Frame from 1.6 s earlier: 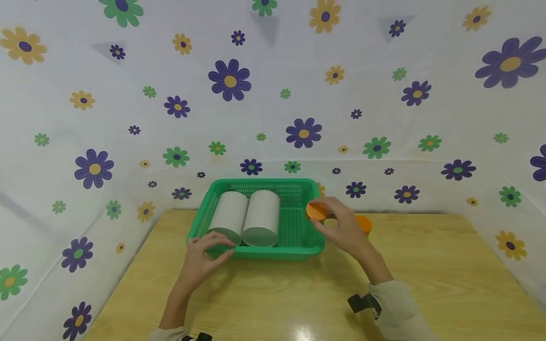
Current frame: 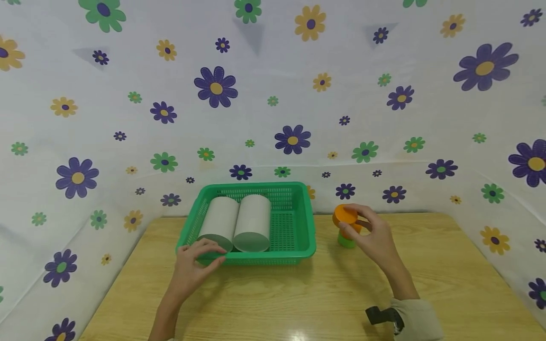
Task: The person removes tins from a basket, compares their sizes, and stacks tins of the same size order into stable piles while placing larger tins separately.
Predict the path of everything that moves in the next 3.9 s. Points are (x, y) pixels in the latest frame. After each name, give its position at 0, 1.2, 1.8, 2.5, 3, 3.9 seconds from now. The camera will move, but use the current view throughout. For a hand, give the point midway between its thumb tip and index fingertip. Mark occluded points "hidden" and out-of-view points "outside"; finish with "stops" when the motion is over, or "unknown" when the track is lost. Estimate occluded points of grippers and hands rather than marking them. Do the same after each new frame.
right hand: (343, 214) (351, 215) (350, 216) (349, 216) (354, 211) (337, 214)

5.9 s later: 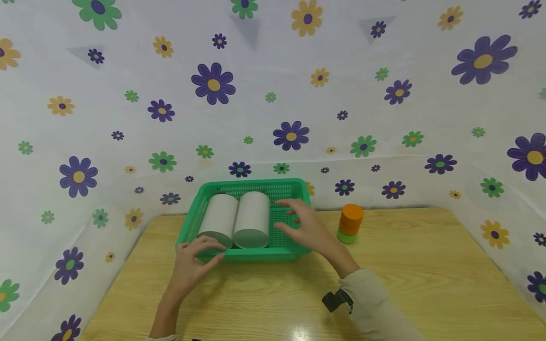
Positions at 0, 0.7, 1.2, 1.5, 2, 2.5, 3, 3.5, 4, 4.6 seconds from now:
large white tin: (252, 220) (252, 220) (251, 220) (252, 219) (253, 219) (251, 220) (250, 221) (253, 218) (261, 206) (265, 204)
right hand: (277, 212) (258, 206) (253, 203) (252, 200) (257, 199) (257, 201) (256, 204) (260, 200) (267, 189) (271, 188)

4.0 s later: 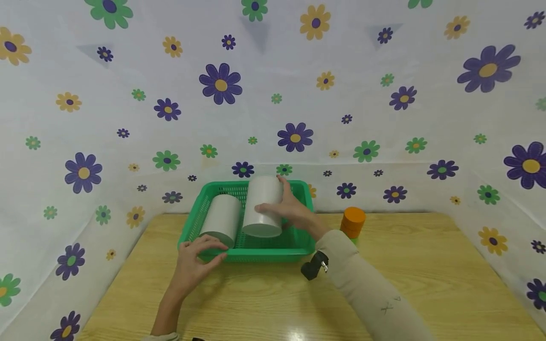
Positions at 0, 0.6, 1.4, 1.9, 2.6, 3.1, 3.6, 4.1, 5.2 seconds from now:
large white tin: (264, 207) (269, 204) (279, 211) (293, 220) (318, 228) (347, 224) (376, 215) (409, 206) (411, 209)
right hand: (270, 190) (275, 189) (288, 196) (304, 206) (330, 217) (361, 216) (390, 211) (421, 204) (416, 205)

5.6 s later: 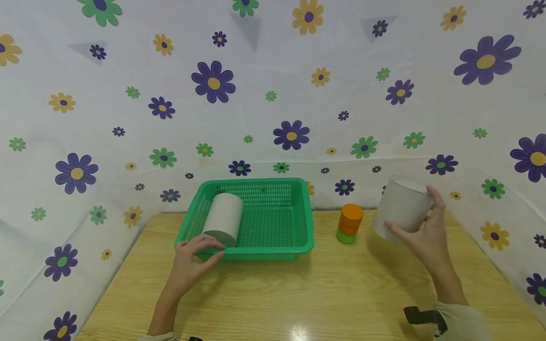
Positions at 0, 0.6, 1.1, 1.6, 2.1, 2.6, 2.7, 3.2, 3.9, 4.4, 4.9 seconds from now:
large white tin: (403, 209) (395, 218) (392, 220) (386, 219) stops
right hand: (405, 205) (398, 211) (394, 214) (386, 217) (385, 215) (391, 213) (393, 211) (379, 210) (329, 226) (301, 227) (283, 219)

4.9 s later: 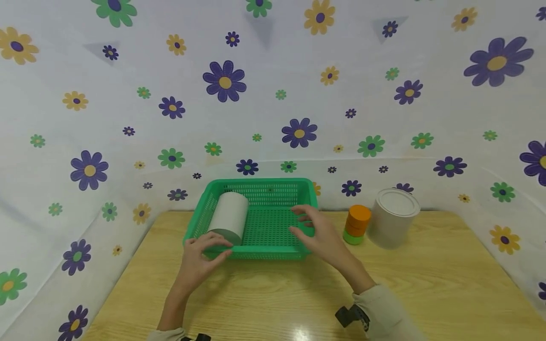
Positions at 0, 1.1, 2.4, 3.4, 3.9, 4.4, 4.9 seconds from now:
large white tin: (228, 218) (228, 218) (227, 219) (224, 219) (231, 215) (239, 210) (252, 207)
right hand: (292, 218) (253, 204) (236, 203) (233, 204) (239, 200) (248, 194) (260, 193)

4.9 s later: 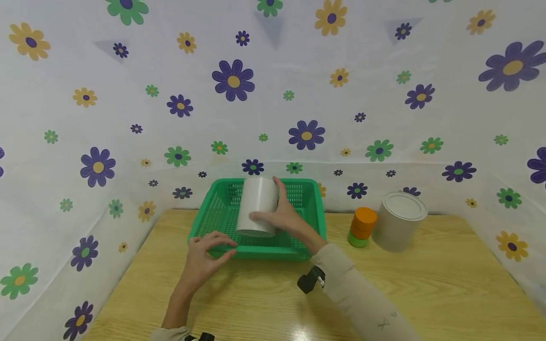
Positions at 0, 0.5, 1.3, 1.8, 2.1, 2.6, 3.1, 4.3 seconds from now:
large white tin: (258, 207) (264, 207) (290, 219) (314, 227) (328, 235) (356, 246) (379, 264) (422, 271)
right hand: (266, 193) (274, 196) (304, 208) (327, 218) (340, 227) (366, 242) (386, 259) (427, 268)

